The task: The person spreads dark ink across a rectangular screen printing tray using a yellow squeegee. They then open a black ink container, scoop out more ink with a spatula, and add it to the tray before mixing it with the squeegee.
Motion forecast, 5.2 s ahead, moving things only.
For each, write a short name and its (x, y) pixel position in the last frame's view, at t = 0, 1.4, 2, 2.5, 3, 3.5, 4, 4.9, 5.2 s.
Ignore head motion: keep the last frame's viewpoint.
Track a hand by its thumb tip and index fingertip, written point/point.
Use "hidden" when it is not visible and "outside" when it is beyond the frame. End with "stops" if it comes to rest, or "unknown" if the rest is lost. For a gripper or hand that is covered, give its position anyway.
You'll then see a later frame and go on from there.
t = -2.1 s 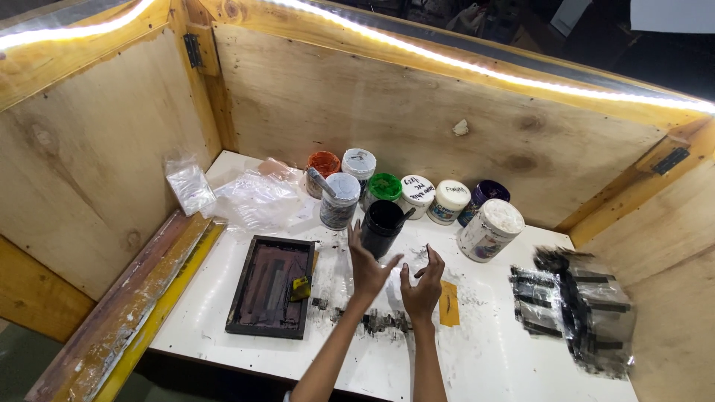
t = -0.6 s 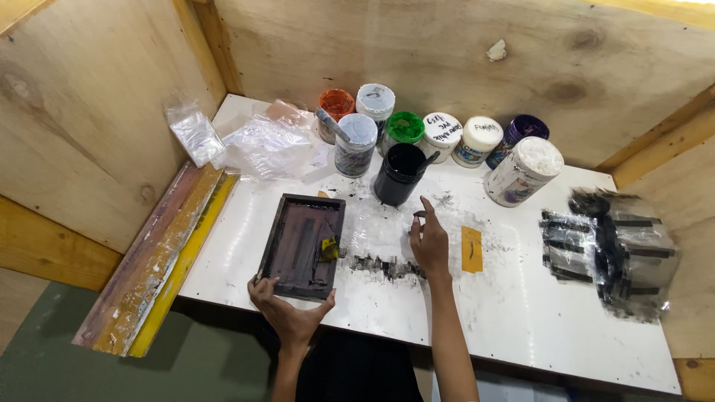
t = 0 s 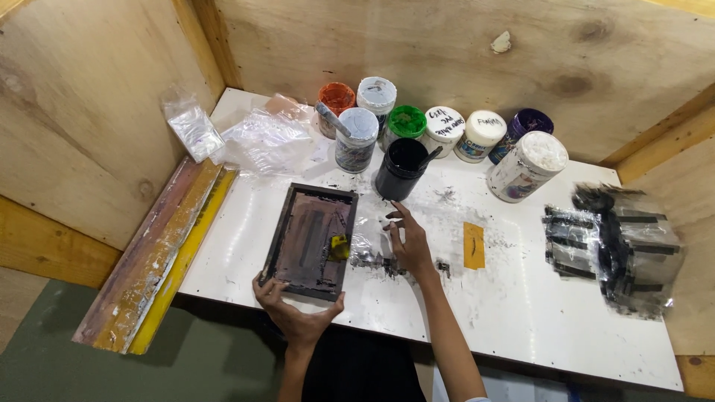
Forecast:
black rectangular screen printing frame: (312, 241) (360, 239) stops
left hand: (338, 293)/(286, 286) (380, 294)/(342, 276) (376, 293)/(342, 277) (375, 293)/(341, 278) (376, 293)/(342, 279) (378, 293)/(341, 278) (385, 294)/(342, 274) (376, 285)/(334, 238) (377, 288)/(338, 237)
right hand: (391, 224)/(392, 202) (394, 221)/(409, 198) (395, 220)/(410, 198) (393, 218)/(407, 200) (394, 220)/(405, 200) (393, 219)/(404, 200) (407, 209)/(413, 200) (408, 209)/(407, 199) (400, 212)/(407, 199)

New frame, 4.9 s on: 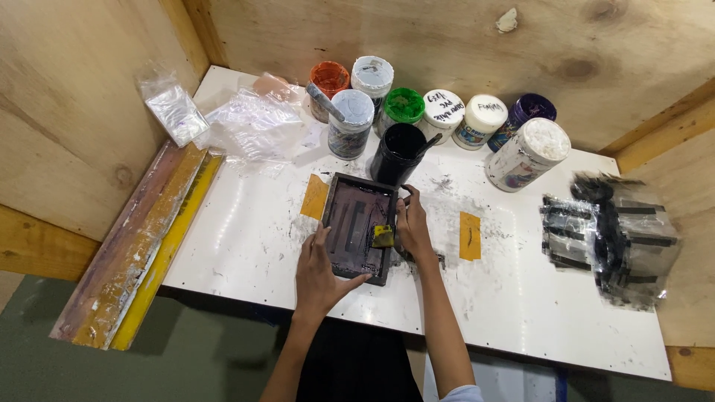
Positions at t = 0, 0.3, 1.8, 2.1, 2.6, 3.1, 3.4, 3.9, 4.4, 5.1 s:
long black ink spatula: (431, 142) (431, 142) (431, 142) (431, 142) (431, 142) (431, 142) (431, 142) (433, 142) (441, 161) (450, 161)
right hand: (405, 198)/(404, 187) (396, 200)/(403, 187) (408, 200)/(402, 187) (406, 197)/(401, 185) (403, 195)/(403, 184) (416, 193)/(411, 184) (429, 176)/(438, 167) (426, 143)/(433, 137) (466, 168)/(473, 167) (489, 172)/(497, 178)

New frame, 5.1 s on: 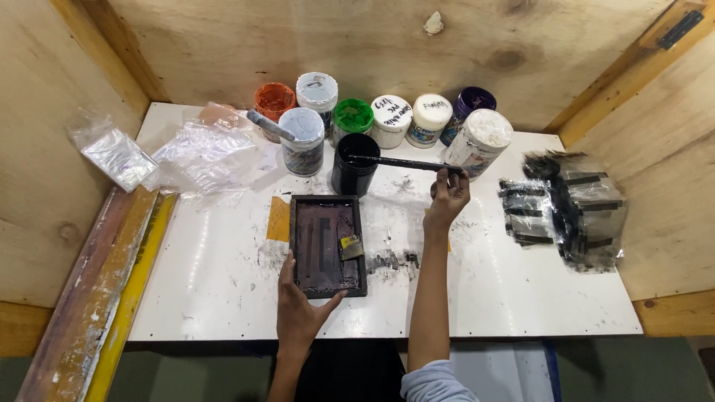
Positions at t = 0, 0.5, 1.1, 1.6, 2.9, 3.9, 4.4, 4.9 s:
long black ink spatula: (407, 163) (418, 165) (436, 167) (435, 165) (365, 193) stops
right hand: (444, 168)/(452, 172) (458, 169)/(466, 169) (476, 174)/(485, 179) (473, 173)/(484, 175) (390, 171)/(397, 173) stops

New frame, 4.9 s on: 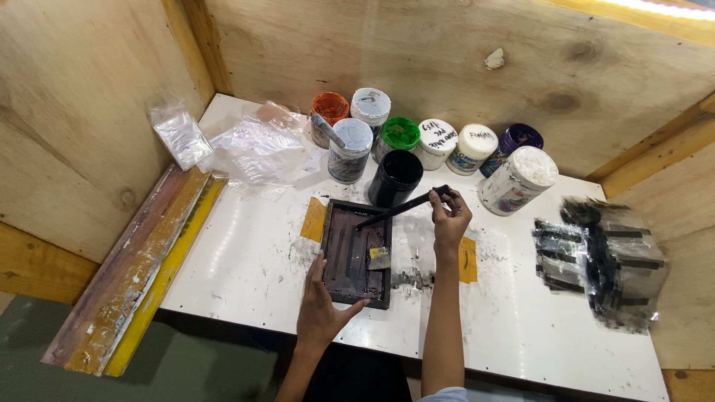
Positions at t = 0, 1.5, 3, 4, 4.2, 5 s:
small yellow squeegee: (379, 257) (379, 257) (379, 257) (366, 252) (362, 247) (355, 225)
long black ink spatula: (402, 208) (404, 207) (428, 179) stops
right hand: (433, 191)/(441, 195) (440, 192)/(446, 197) (435, 196)/(448, 182) (370, 257)/(385, 252) (371, 249)/(379, 239) (365, 231)/(364, 224)

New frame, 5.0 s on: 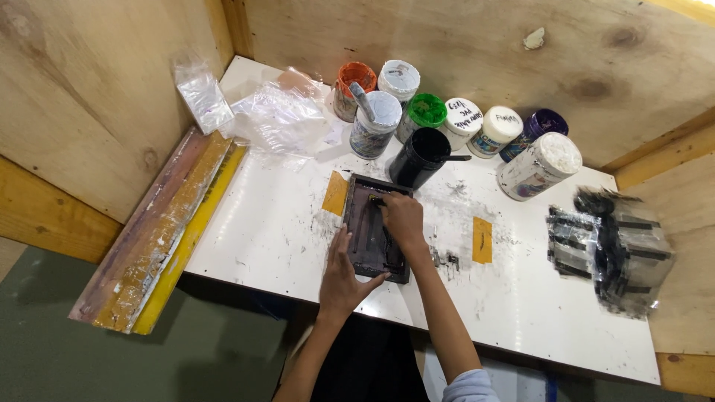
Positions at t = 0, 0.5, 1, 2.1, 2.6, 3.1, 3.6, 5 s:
black rectangular screen printing frame: (378, 228) (378, 228) (376, 228) (377, 229) (378, 229) (377, 229) (375, 232) (405, 236)
small yellow squeegee: (378, 201) (374, 207) (369, 233) (383, 200) (376, 210) (368, 245) (426, 234) (457, 246)
left hand: (388, 273)/(352, 233) (388, 272)/(353, 233) (386, 279)/(355, 235) (389, 278)/(353, 234) (390, 278)/(354, 235) (380, 278)/(353, 238) (377, 282)/(354, 247) (392, 280)/(381, 266)
right hand: (384, 207)/(383, 201) (384, 217)/(378, 211) (380, 242)/(373, 235) (390, 204)/(392, 196) (387, 216)/(382, 210) (378, 259)/(371, 249) (423, 239)/(428, 234) (459, 253)/(460, 239)

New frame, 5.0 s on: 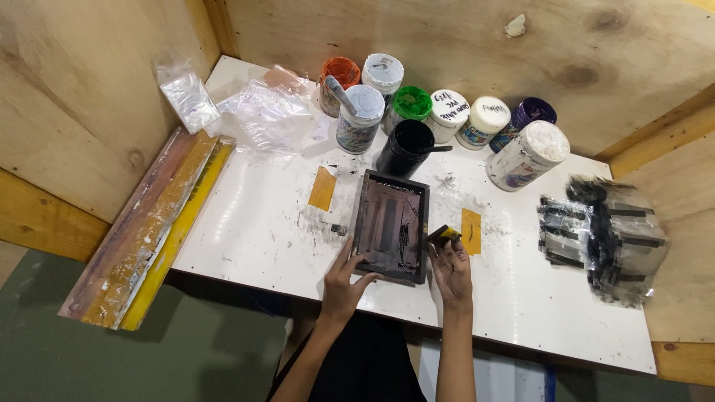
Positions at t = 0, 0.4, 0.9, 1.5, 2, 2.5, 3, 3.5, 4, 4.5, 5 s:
black rectangular screen printing frame: (391, 227) (391, 228) (392, 227) (392, 226) (390, 224) (390, 228) (352, 213) (412, 235) (418, 232) stops
small yellow squeegee: (444, 236) (433, 236) (406, 207) (388, 206) (381, 244) (409, 232) (472, 232) (483, 236) (424, 210) (413, 211) (409, 240)
left hand: (378, 271)/(367, 257) (379, 269)/(367, 256) (380, 271)/(368, 257) (380, 270)/(368, 257) (377, 270)/(366, 260) (379, 271)/(366, 258) (336, 265)/(322, 256) (399, 280)/(387, 266) (408, 275)/(396, 261) stops
right hand: (448, 243)/(449, 230) (438, 243)/(438, 233) (409, 208)/(414, 202) (396, 212)/(392, 207) (394, 252)/(385, 246) (411, 238)/(412, 234) (478, 241)/(480, 234) (485, 244)/(491, 239) (436, 214)/(431, 210) (427, 218)/(419, 213) (425, 248)/(415, 242)

